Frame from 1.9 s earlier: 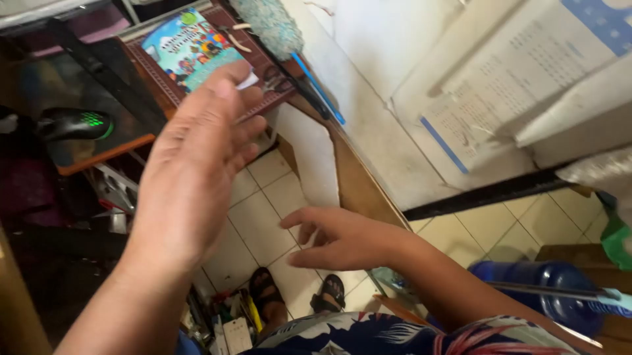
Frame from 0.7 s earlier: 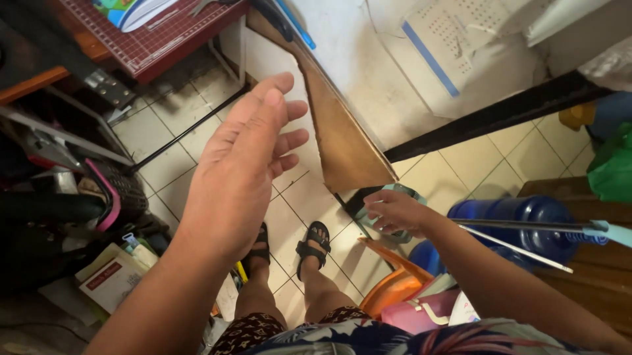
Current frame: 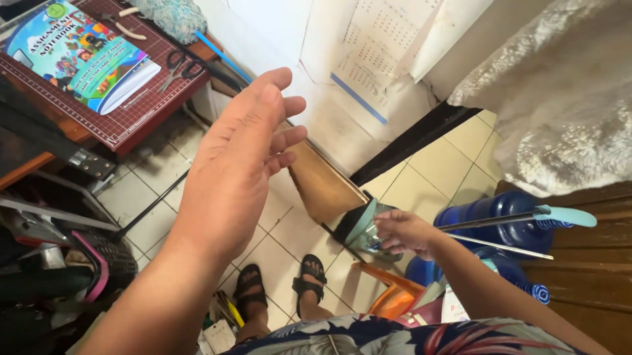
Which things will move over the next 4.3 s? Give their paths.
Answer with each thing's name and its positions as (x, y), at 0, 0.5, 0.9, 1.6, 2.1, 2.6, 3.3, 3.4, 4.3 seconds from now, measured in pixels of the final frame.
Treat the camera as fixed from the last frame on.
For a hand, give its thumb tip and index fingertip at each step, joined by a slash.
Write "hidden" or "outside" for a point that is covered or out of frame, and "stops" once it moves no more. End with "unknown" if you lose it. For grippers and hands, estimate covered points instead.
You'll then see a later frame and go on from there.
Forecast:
left hand: (264, 98)/(288, 77) (228, 128)/(257, 96) (122, 187)/(149, 143) (33, 119)/(76, 80) outside outside outside outside/(628, 87) outside
right hand: (376, 223)/(374, 221) (360, 217)/(355, 213) (252, 211)/(247, 204) (240, 183)/(237, 178) (307, 146)/(300, 143) (516, 181)/(501, 174) outside (546, 91)/(542, 111) (609, 229)/(608, 226)

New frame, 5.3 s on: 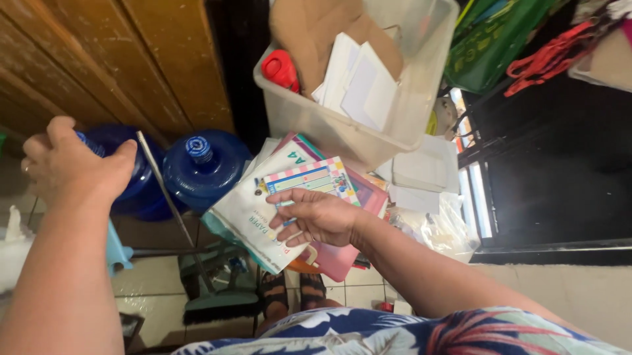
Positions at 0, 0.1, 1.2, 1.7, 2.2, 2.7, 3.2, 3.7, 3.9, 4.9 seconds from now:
teal broom with metal pole: (181, 225) (181, 225) (181, 225) (181, 225) (181, 225) (181, 225) (181, 225) (198, 178) (191, 171) hidden
left hand: (132, 148)/(69, 124) (126, 155)/(59, 132) (194, 161)/(168, 149) (190, 140)/(168, 137) (209, 120)/(194, 112) (178, 116)/(179, 125) (197, 144)/(195, 146) (189, 147)/(182, 149) (185, 135)/(181, 137) unknown
right hand: (283, 210)/(269, 202) (271, 205)/(257, 196) (325, 171)/(304, 151) (348, 165)/(328, 144) (350, 151)/(331, 130) (325, 146)/(309, 127) (295, 142)/(278, 128) (279, 136)/(265, 123) (267, 137)/(253, 123) (237, 160)/(219, 139)

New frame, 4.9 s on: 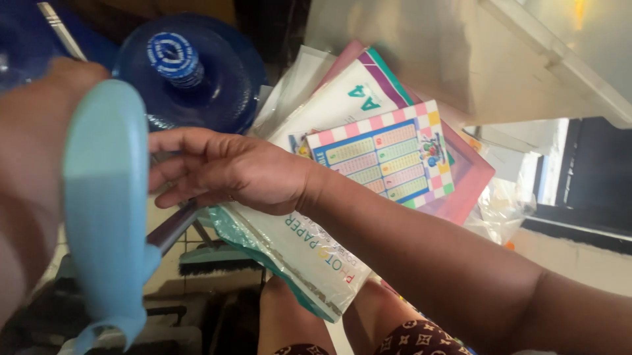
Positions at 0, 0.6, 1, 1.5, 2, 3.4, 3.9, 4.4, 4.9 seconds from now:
teal long-handled dustpan: (158, 240) (163, 220) (163, 211) (181, 203) (217, 233) (264, 303) (273, 299) (280, 338) outside
teal broom with metal pole: hidden hidden (142, 303) outside outside outside outside outside outside
right hand: (187, 188)/(139, 144) (154, 263)/(122, 218) (150, 238)/(142, 192) (188, 267)/(165, 202) (270, 285)/(268, 213) outside/(331, 254) (298, 345)/(301, 289) outside/(338, 303) outside/(371, 339)

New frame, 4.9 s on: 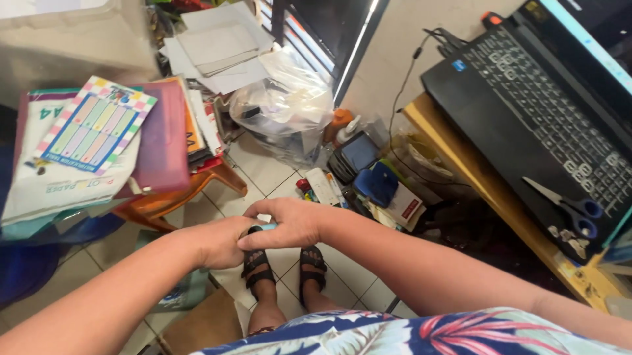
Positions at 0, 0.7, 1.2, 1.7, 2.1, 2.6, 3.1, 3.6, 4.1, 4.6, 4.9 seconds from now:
teal long-handled dustpan: (222, 256) (291, 259) (316, 242) (247, 224) (223, 258) (241, 279) (264, 295) (270, 296) (320, 278) (333, 270) (361, 268)
teal broom with metal pole: (180, 275) (256, 267) (284, 243) (224, 237) (210, 262) (210, 265) (192, 280) (167, 301) (256, 261) (282, 242) (305, 245)
left hand: (251, 252)/(265, 243) (315, 246)/(326, 250) (369, 224)/(363, 219) (352, 205)/(351, 196) (344, 245)/(336, 235) (322, 281)/(316, 275) (303, 296)/(311, 285) (283, 315)/(280, 312) (338, 280)/(343, 273) (355, 268)/(359, 259) (382, 276)/(390, 266)
right hand: (247, 247)/(249, 218) (338, 226)/(319, 212) (377, 194)/(354, 180) (356, 197)/(340, 171) (347, 233)/(329, 210) (313, 255)/(309, 232) (294, 262)/(294, 243) (285, 264)/(275, 250) (355, 235)/(336, 221) (378, 221)/(359, 215) (411, 226)/(384, 222)

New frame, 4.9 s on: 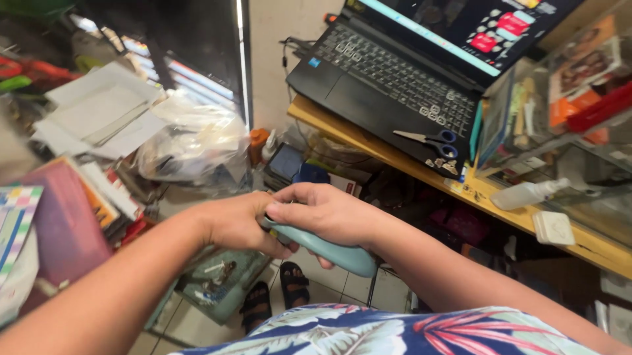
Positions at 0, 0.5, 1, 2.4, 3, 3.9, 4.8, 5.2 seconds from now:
teal long-handled dustpan: (257, 258) (308, 226) (428, 239) (382, 332) (351, 293) (351, 296) (353, 233) (364, 220)
teal broom with metal pole: (202, 258) (265, 207) (383, 200) (404, 296) (388, 283) (378, 288) (343, 276) (342, 279)
left hand: (283, 258)/(293, 247) (348, 232)/(356, 222) (463, 260)/(469, 251) (371, 328)/(379, 341) (362, 301)/(362, 311) (368, 309)/(366, 296) (346, 252)/(360, 246) (365, 240)/(376, 231)
right hand: (271, 207)/(269, 211) (353, 168)/(334, 176) (508, 200)/(469, 201) (414, 350)/(410, 353) (376, 315)/(354, 299) (376, 307)/(361, 292) (306, 302)/(308, 302) (320, 302)/(318, 305)

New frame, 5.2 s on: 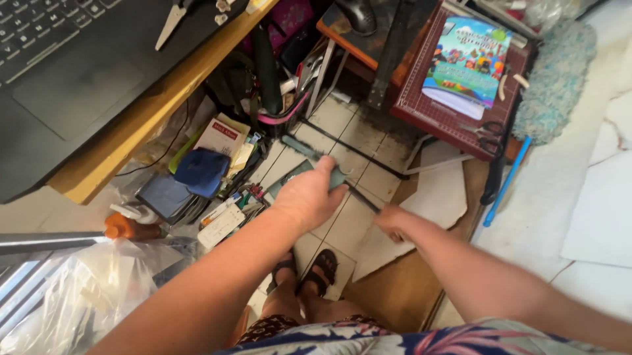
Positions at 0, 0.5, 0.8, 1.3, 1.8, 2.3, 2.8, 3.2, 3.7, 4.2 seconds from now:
teal long-handled dustpan: (316, 182) (317, 135) (308, 127) stops
teal broom with metal pole: (354, 192) (378, 136) (367, 125) (371, 140) (369, 148) (363, 139) (363, 140) (388, 146) (389, 134) (376, 131)
left hand: (345, 188)/(330, 168) (332, 130)/(319, 113) (324, 115)/(310, 102) (320, 113)/(306, 98) (321, 111)/(308, 100) (318, 109)/(304, 95) stops
right hand: (377, 220)/(378, 221) (398, 174)/(399, 168) (372, 149)/(370, 145) (388, 168)/(389, 157) (404, 175)/(403, 166) (396, 165)/(392, 153) (388, 166)/(389, 159) (398, 185)/(396, 176) (407, 162)/(405, 154) (399, 161)/(401, 153)

